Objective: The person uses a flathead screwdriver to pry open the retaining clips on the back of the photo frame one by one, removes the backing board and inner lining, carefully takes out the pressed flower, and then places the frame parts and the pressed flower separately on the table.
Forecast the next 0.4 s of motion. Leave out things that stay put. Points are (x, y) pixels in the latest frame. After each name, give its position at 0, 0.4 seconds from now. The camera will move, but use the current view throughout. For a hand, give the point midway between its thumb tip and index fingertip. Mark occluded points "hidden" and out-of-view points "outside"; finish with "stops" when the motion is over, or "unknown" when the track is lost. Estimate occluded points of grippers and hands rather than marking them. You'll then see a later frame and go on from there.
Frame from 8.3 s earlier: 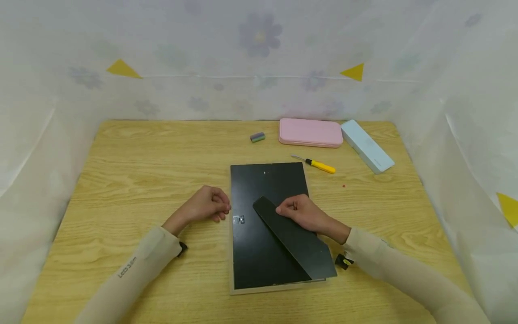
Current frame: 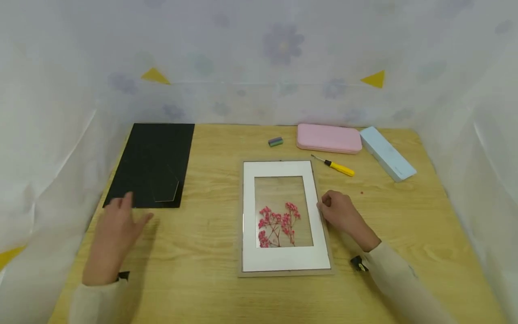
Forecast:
left hand: (147, 207) (244, 251)

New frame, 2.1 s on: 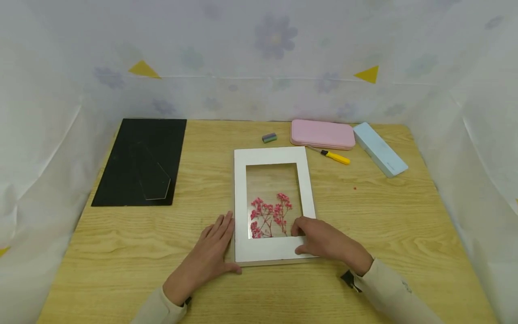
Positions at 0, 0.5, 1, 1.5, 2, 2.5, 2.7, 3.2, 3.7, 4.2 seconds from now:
white mat board: (274, 202) (273, 200) (272, 180) (238, 165) (220, 163) (215, 160) stops
wooden photo frame with glass: (275, 206) (275, 206) (279, 209) (286, 214) (292, 217) (296, 218) stops
left hand: (241, 244) (241, 244) (245, 248) (250, 253) (256, 255) (261, 255) (262, 255) (263, 255) (264, 254) (266, 249)
right hand: (298, 246) (298, 244) (296, 226) (261, 204) (241, 197) (232, 193) (231, 193) (232, 196) (231, 197) (249, 178)

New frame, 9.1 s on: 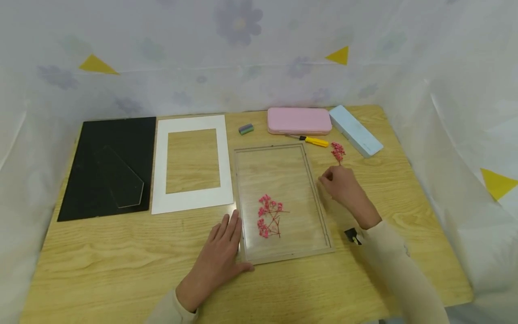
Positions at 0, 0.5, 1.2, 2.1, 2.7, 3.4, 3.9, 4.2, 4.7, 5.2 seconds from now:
pink pressed flower sprig: (268, 205) (268, 205) (264, 202) (264, 189) (262, 191) (282, 172) (336, 143) (339, 148) (339, 149) hidden
right hand: (323, 181) (281, 231) (284, 226) (281, 211) (278, 210) (294, 194) (340, 165) (344, 169) (343, 170) (325, 151)

